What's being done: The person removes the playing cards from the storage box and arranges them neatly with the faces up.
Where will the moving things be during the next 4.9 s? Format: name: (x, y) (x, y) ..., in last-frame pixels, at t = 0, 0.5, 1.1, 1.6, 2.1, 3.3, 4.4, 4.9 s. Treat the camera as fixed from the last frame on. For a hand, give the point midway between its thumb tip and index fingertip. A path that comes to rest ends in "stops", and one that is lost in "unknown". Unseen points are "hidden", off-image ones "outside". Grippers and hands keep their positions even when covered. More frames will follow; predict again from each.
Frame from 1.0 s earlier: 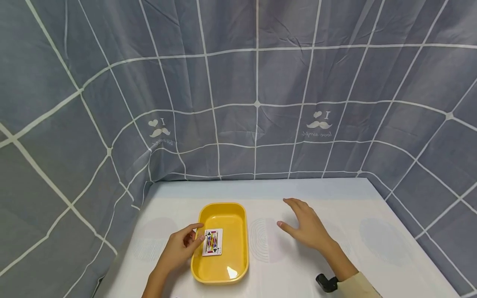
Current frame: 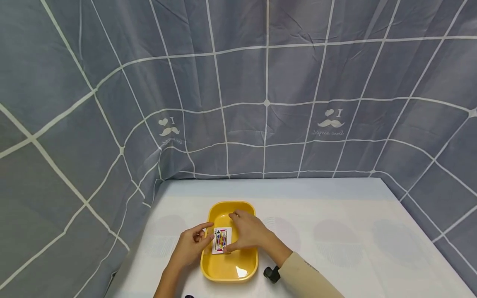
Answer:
king of spades card: (221, 240) (221, 241) (220, 241) (225, 230) (249, 218) (275, 224) (272, 229) (272, 229)
right hand: (225, 233) (223, 244) (222, 244) (226, 231) (251, 218) (277, 226) (255, 209) (228, 221)

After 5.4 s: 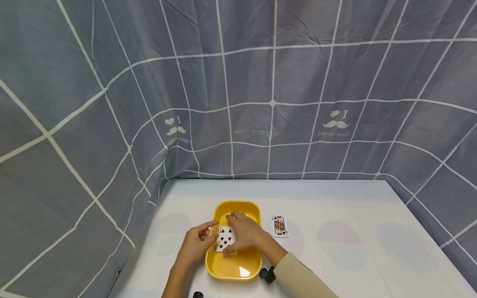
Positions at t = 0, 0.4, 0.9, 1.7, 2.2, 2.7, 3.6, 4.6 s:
eight of spades card: (226, 239) (225, 239) (225, 239) (234, 228) (254, 215) (278, 213) (298, 222) (304, 233)
right hand: (222, 235) (223, 241) (223, 241) (232, 230) (252, 217) (276, 213) (298, 222) (304, 233)

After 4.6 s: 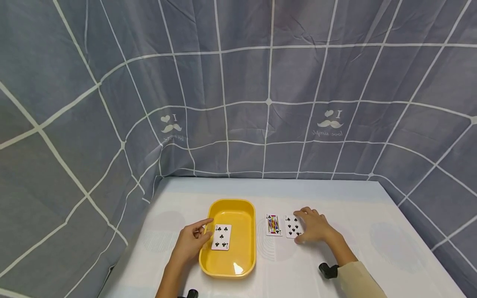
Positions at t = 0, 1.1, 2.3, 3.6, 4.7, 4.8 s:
five of clubs card: (221, 237) (221, 237) (223, 237) (234, 224) (309, 214) (313, 216)
right hand: (294, 227) (279, 211) (224, 231) (235, 224) (312, 214) (314, 216)

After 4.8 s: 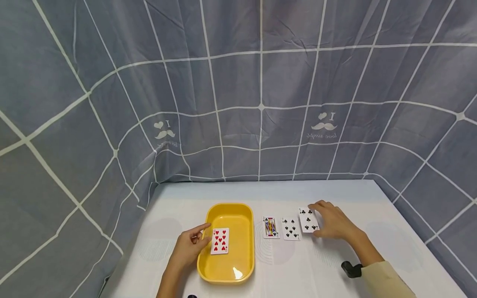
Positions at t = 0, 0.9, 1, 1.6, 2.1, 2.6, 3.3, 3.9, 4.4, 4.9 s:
nine of hearts card: (220, 241) (220, 241) (220, 241) (220, 241) (220, 241) (220, 241) (221, 238) (222, 237) (237, 222) (294, 211)
right hand: (309, 220) (311, 230) (311, 230) (307, 221) (275, 208) (223, 226) (220, 239) (220, 238) (236, 222) (294, 212)

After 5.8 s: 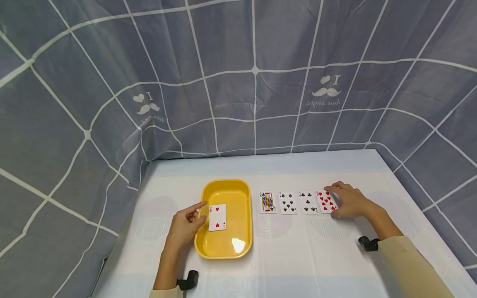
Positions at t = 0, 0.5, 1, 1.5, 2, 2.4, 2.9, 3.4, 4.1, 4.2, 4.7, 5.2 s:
two of hearts card: (218, 218) (218, 218) (218, 218) (218, 218) (217, 220) (217, 221) (222, 209) (253, 190) (332, 191) (336, 193) (345, 200) (345, 201)
right hand: (327, 201) (317, 191) (248, 191) (215, 214) (216, 223) (215, 221) (220, 210) (253, 190) (333, 192) (336, 194) (346, 201) (345, 201)

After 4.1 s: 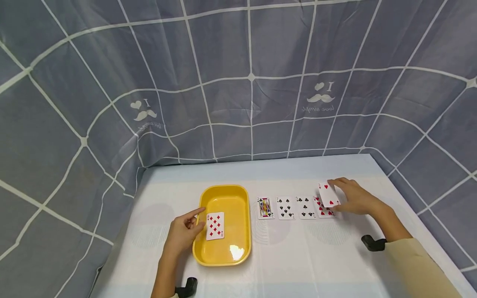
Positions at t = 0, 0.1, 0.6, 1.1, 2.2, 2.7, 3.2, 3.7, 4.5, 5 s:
two of hearts card: (329, 195) (332, 197) (341, 203) (342, 204) hidden (342, 204) stops
right hand: (329, 195) (333, 198) (342, 204) (341, 205) (310, 191) (260, 195) (221, 208) (211, 224) (210, 229) (213, 224)

